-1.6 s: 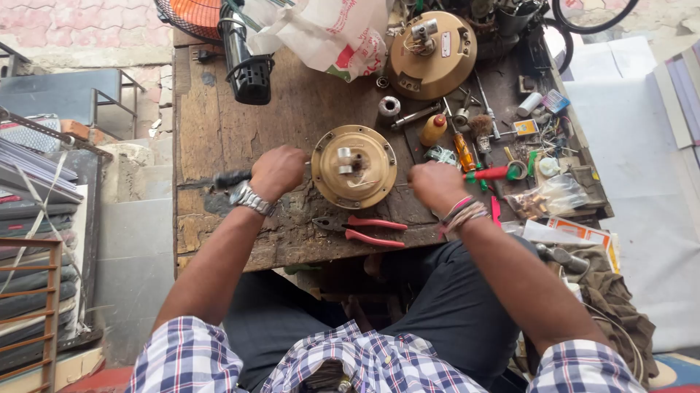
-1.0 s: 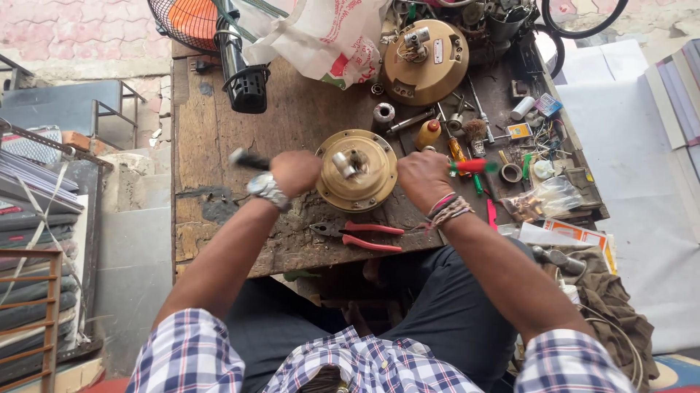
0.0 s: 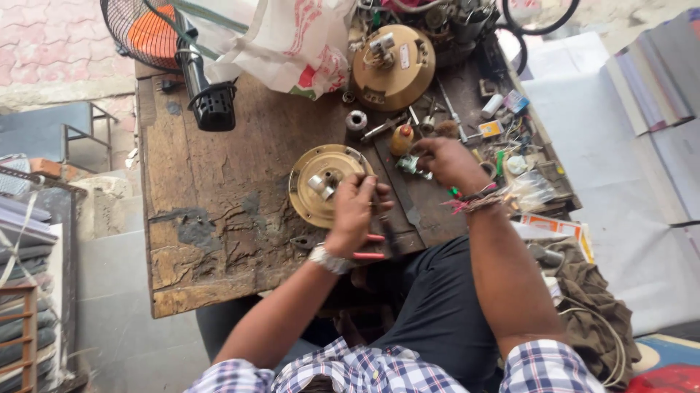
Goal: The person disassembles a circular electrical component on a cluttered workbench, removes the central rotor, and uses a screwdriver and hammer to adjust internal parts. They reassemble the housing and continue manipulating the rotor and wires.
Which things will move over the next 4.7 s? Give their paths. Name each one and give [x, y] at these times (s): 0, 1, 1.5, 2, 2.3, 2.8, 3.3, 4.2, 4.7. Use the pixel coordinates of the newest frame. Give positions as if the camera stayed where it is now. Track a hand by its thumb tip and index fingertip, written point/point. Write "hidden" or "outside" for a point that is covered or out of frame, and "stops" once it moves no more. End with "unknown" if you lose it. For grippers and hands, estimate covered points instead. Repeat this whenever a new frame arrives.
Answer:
beige fan motor cover with copper stator: [328, 183] [332, 183] [330, 183] [221, 210] [226, 240] [300, 215] [312, 225] [339, 183] [354, 174]
round motor housing with yellow ring: hidden hidden hidden [331, 186] [313, 178] [280, 143] stops
black-handled screwdriver: [382, 218] [420, 203] [437, 196] [437, 196] [437, 196] [437, 196] hidden hidden hidden
red and green screwdriver: [450, 172] [459, 198] stops
red-handled pliers: [361, 247] [361, 247] [361, 247] [361, 247] [361, 247] [330, 246] [397, 201] [466, 170] [466, 170]
left hand: [373, 173]/[379, 177] [347, 179]/[327, 160] [321, 165]/[315, 161] [176, 195]/[176, 196] [183, 222]/[179, 220] [266, 189]/[267, 188] [289, 195]/[290, 194] [371, 142]/[367, 144] [307, 196]/[304, 194]
right hand: [419, 163]/[414, 152] [372, 184]/[379, 174] [364, 171]/[368, 182] [368, 185]/[371, 197] [351, 190]/[349, 188] [339, 262]/[332, 223] [410, 212]/[410, 192] [365, 199]/[355, 167] [380, 156]/[379, 147]

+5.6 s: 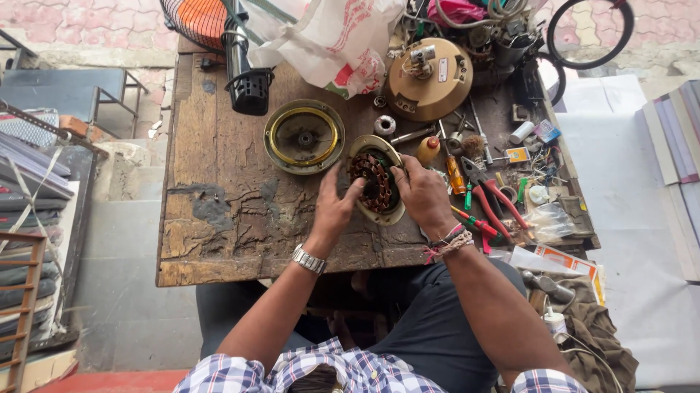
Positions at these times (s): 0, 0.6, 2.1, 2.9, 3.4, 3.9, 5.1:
beige fan motor cover with copper stator: [375, 179] [370, 184] [373, 184] [366, 186] [368, 186] [378, 181] [353, 187]
left hand: [361, 182]/[339, 162] [357, 164]/[350, 159] [377, 194]/[347, 164] [372, 183]/[344, 161] [358, 187]/[339, 171] [367, 213]/[361, 208] [373, 224]/[328, 165]
right hand: [394, 167]/[400, 159] [382, 177]/[388, 162] [390, 168]/[396, 162] [378, 175]/[386, 169] [384, 171]/[390, 165] [400, 159]/[408, 152] [368, 199]/[364, 171]

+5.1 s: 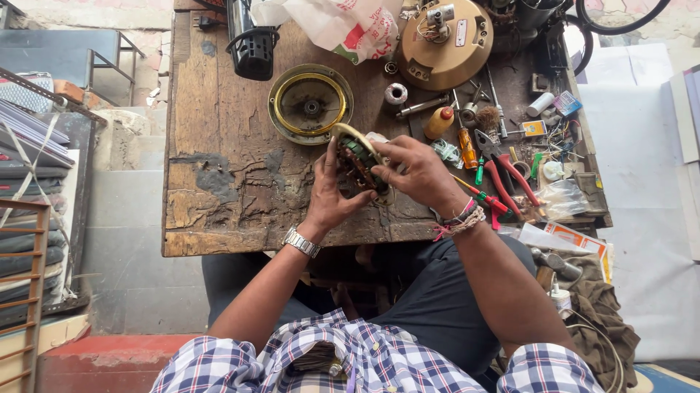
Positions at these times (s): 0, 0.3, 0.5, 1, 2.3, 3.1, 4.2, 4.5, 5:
beige fan motor cover with copper stator: [360, 159] [359, 161] [361, 160] [361, 161] [357, 160] [358, 160] [372, 147] stops
left hand: [380, 197]/[335, 135] [329, 159]/[366, 206] [333, 179]/[353, 209] [352, 189]/[342, 173] [381, 188]/[338, 132] [380, 183]/[336, 129] [331, 152]/[338, 141] [329, 151]/[334, 140] [339, 161]/[338, 142]
right hand: [375, 172]/[372, 143] [376, 175]/[369, 146] [378, 171]/[373, 143] [376, 172]/[373, 141] [371, 177]/[367, 146] [372, 179]/[368, 142] [421, 127]/[414, 112] [415, 135]/[410, 117] [417, 131]/[413, 121]

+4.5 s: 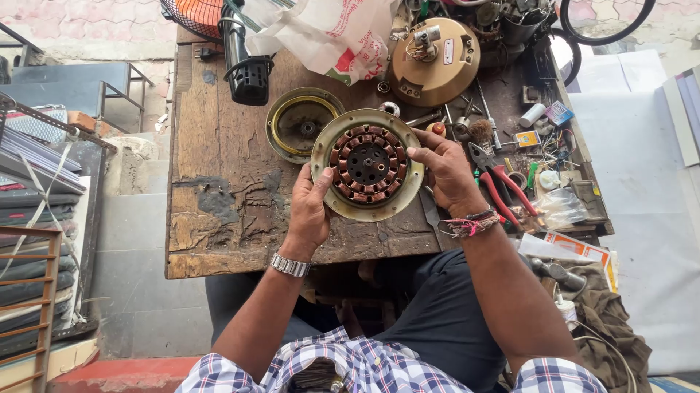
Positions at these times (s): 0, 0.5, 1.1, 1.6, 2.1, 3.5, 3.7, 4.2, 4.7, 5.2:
beige fan motor cover with copper stator: [367, 165] [372, 168] [370, 170] [369, 171] [374, 181] [352, 169] [354, 169] stops
left hand: [326, 170]/[331, 158] [336, 179]/[335, 160] [335, 181]/[333, 165] [332, 181]/[332, 166] [337, 189]/[342, 184] [353, 158]/[329, 124] [356, 159]/[335, 126] [356, 159]/[334, 126] [366, 162]/[341, 127] [364, 160]/[340, 126]
right hand: [410, 151]/[405, 133] [413, 147]/[409, 136] [410, 150]/[405, 135] [407, 150]/[404, 135] [401, 152]/[397, 141] [388, 161]/[389, 157] [394, 160]/[392, 160] [390, 171]/[388, 163] [395, 178]/[397, 164] [391, 169]/[390, 168]

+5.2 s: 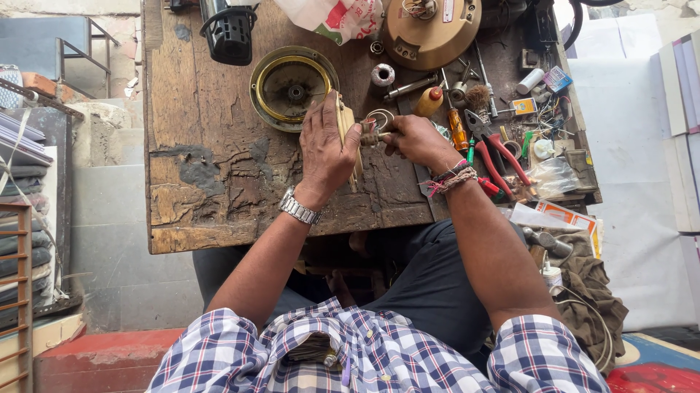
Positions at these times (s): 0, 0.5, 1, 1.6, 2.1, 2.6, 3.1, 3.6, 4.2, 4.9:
red-handled pliers: [489, 145] [489, 145] [481, 135] [477, 134] [486, 148] stops
small green tester screwdriver: [470, 151] [470, 151] [470, 151] [450, 139] [433, 130] [416, 106] [396, 114] [391, 119] [391, 121] [390, 112]
left hand: [356, 128]/[330, 91] [354, 131]/[330, 91] [351, 128]/[330, 92] [341, 116]/[323, 86] [345, 116]/[325, 85] [347, 115]/[329, 85] [355, 117]/[333, 84] [360, 116]/[337, 83] [365, 117]/[343, 83] [366, 115]/[344, 84]
right hand: [383, 137]/[382, 136] [382, 129]/[386, 141] [469, 143]/[474, 141] [461, 164]/[466, 157] [425, 138]/[436, 127] [400, 112]/[408, 104] [385, 120]/[386, 96] [380, 127]/[376, 104] [384, 129]/[374, 108] [378, 116]/[386, 98]

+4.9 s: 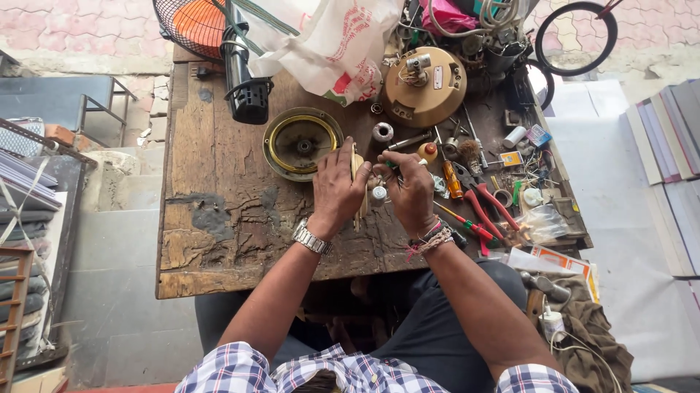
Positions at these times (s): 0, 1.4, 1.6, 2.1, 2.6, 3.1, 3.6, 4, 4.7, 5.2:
right hand: [380, 167]/[386, 152] [386, 162]/[382, 150] [384, 160]/[376, 155] [382, 164]/[376, 144] [367, 179]/[362, 160] [378, 167]/[375, 153] [380, 163]/[377, 151] [379, 166]/[376, 152] [374, 167]/[371, 154] [369, 171]/[367, 154]

